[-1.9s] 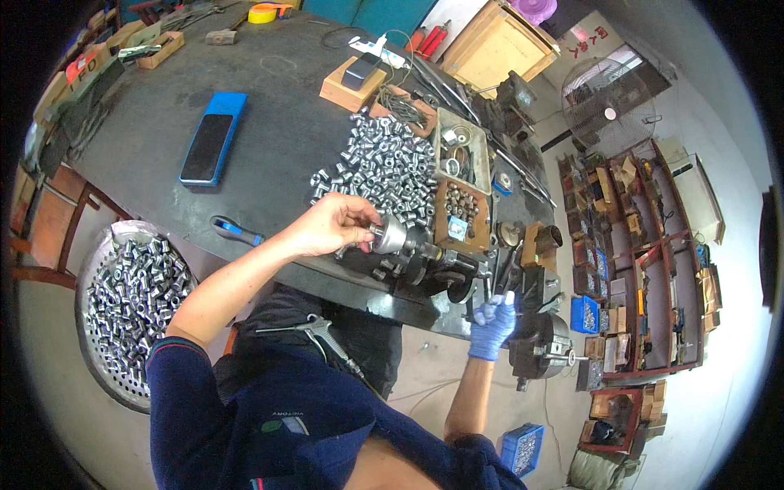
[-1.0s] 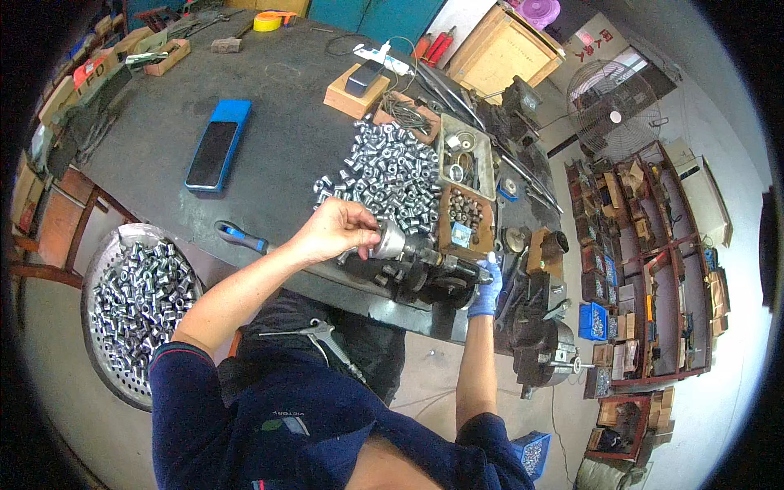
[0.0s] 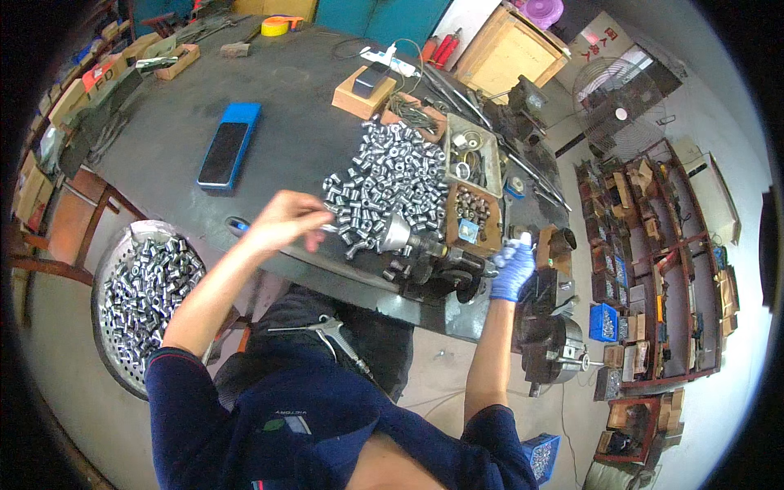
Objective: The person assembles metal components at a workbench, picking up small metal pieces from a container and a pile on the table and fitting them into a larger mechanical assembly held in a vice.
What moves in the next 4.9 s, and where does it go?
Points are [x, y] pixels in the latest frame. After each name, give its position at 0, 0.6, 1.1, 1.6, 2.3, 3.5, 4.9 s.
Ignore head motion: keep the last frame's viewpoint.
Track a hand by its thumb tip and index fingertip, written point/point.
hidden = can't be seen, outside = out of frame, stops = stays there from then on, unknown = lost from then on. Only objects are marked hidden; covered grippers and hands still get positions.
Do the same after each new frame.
hand crank of tapping machine: [497, 261] [490, 285] [488, 288] [488, 288] [497, 297] [487, 288] [503, 264]
small silver metal fitting: hidden hidden [314, 215] [380, 228] [377, 230] [377, 230] [264, 233]
left hand: [330, 218]/[329, 223] [271, 231]/[273, 216] [309, 223]/[306, 213] [377, 225]/[380, 221] [374, 234]/[379, 227] [375, 237]/[382, 226] [266, 219]/[266, 221]
right hand: [526, 239]/[518, 244] [502, 283]/[494, 283] [499, 285]/[492, 286] [502, 286]/[495, 286] [529, 302]/[509, 305] [506, 283]/[491, 286] [538, 244]/[530, 248]

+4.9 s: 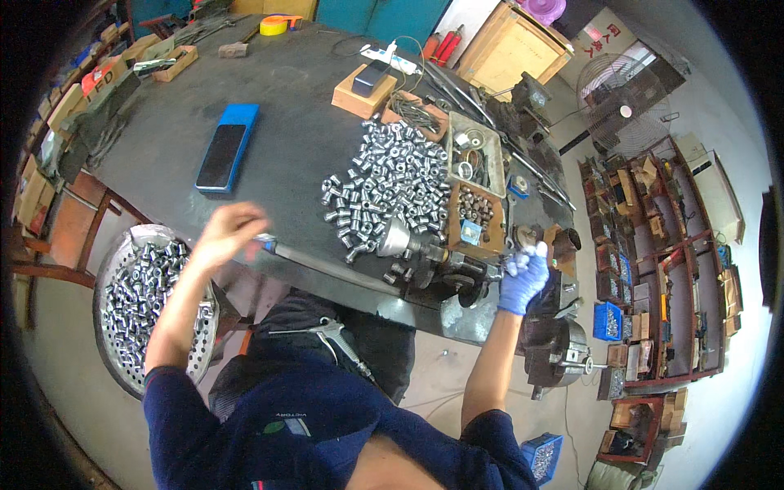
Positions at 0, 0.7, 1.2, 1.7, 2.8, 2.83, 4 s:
hand crank of tapping machine: [507, 267] [494, 285] [492, 289] [499, 299] [495, 274] [496, 270] [506, 295]
small silver metal fitting: hidden [336, 207] [383, 231] [383, 233] [383, 232] [384, 231] [190, 264]
left hand: [265, 223]/[265, 225] [327, 223]/[330, 215] [380, 231]/[384, 223] [382, 241]/[387, 231] [386, 232]/[384, 235] [386, 230]/[384, 235] [199, 264]/[194, 265]
right hand: [544, 246]/[535, 251] [505, 280]/[497, 282] [506, 287]/[498, 285] [528, 302]/[511, 308] [504, 255]/[496, 262] [508, 250]/[500, 258] [550, 291]/[538, 296]

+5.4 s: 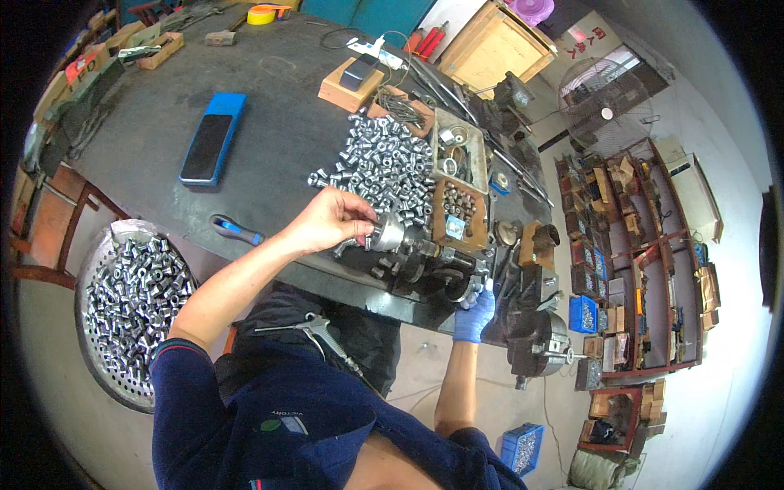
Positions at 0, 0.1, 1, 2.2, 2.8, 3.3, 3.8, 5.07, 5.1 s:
hand crank of tapping machine: [478, 284] [480, 290] [474, 276] [489, 258] [477, 273] [475, 282] [476, 281] [492, 284] [491, 283]
small silver metal fitting: [374, 227] [374, 227] [367, 229] [256, 226] hidden hidden hidden hidden hidden
small silver metal fitting: hidden hidden hidden [314, 179] [314, 179] [304, 196] [369, 224] stops
left hand: [371, 229]/[375, 223] [372, 231]/[377, 225] [367, 234]/[371, 226] [254, 228]/[253, 220] [305, 174]/[290, 173] [302, 201]/[302, 196] [365, 229]/[370, 217] [371, 218]/[369, 220] [370, 218]/[367, 220]
right hand: [493, 283]/[481, 288] [500, 291]/[486, 296] [486, 269]/[475, 268] [526, 237]/[515, 244] [487, 263]/[480, 262] [487, 278]/[479, 279] [490, 277]/[481, 281] [541, 266]/[522, 268] [541, 267]/[522, 269]

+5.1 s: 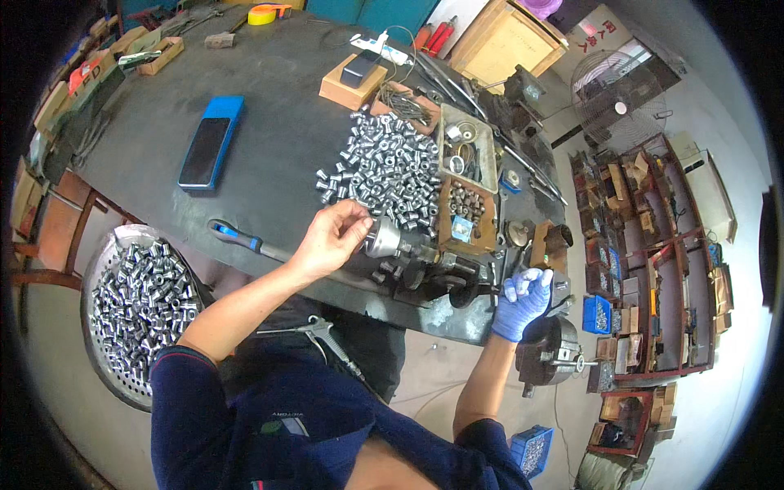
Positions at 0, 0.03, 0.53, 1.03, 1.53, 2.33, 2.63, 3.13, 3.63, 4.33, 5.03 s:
hand crank of tapping machine: [500, 289] [499, 288] [484, 270] [489, 305] [487, 259] [500, 287] [497, 285] [495, 300] [494, 264] [483, 282] [482, 289]
small silver metal fitting: [369, 228] [369, 227] [372, 229] [372, 230] [367, 225] [368, 226] [365, 228] [364, 228] [331, 221] hidden hidden
left hand: [368, 221]/[367, 224] [367, 221]/[365, 223] [373, 226]/[371, 222] [373, 222]/[367, 224] [371, 216]/[369, 221] [369, 219]/[365, 224] [366, 223]/[359, 226] [366, 216]/[362, 222] [330, 201]/[328, 206] [278, 232]/[267, 230] [319, 235]/[319, 222]
right hand: [552, 271]/[532, 273] [552, 271]/[531, 274] [495, 252]/[485, 254] [518, 301]/[502, 309] [514, 235]/[504, 244] [549, 281]/[532, 284] [550, 265]/[533, 271] [543, 298]/[522, 302] [524, 241]/[518, 240] [500, 278]/[489, 281] [501, 285]/[488, 289]

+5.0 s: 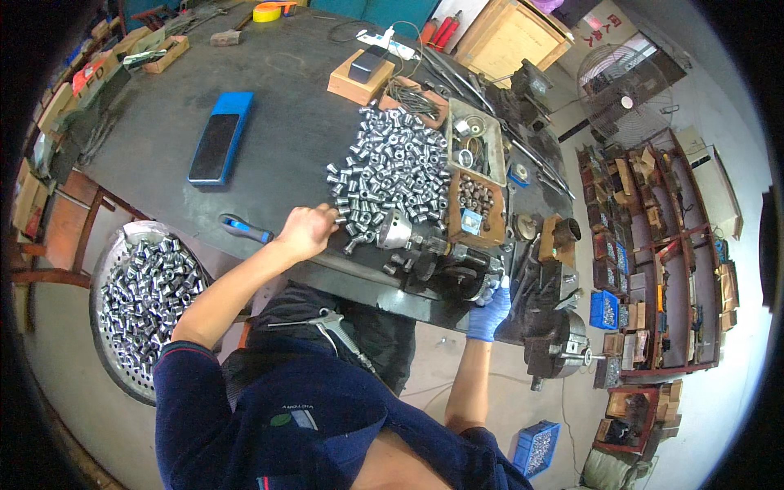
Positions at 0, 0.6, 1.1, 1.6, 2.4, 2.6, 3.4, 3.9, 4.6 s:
hand crank of tapping machine: [492, 283] [497, 284] [508, 282] [493, 273] [499, 291] [494, 263] [497, 270] [494, 282] [502, 294]
small silver metal fitting: [336, 217] [384, 225] [380, 226] [380, 226] [380, 225] [376, 222] hidden hidden hidden
small silver metal fitting: hidden hidden hidden hidden hidden hidden hidden [351, 219] [381, 225]
left hand: [331, 228]/[331, 215] [378, 228]/[385, 218] [374, 235]/[384, 221] [378, 235]/[385, 221] [381, 219]/[380, 224] [375, 218]/[375, 218] [328, 221]/[331, 207] [352, 226]/[352, 215] [377, 234]/[386, 222]
right hand: [511, 279]/[498, 282] [512, 280]/[502, 283] [560, 266]/[539, 273] [504, 257]/[494, 254] [524, 289]/[508, 293] [506, 244]/[496, 249] [504, 261]/[497, 253] [508, 275]/[499, 274] [536, 292]/[515, 298]

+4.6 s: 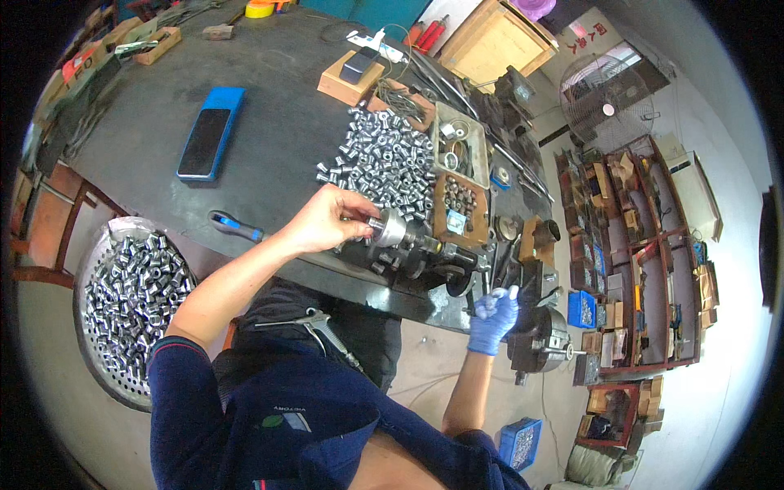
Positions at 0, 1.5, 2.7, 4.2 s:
hand crank of tapping machine: [486, 292] [491, 286] [476, 268] [476, 273]
small silver metal fitting: hidden hidden [325, 179] [374, 221]
left hand: [369, 231]/[378, 220] [374, 215]/[361, 236] [313, 195]/[319, 185] [370, 219]/[374, 222]
right hand: [519, 289]/[500, 295] [538, 283]/[518, 286] [483, 263]/[476, 259] [489, 271]/[481, 270]

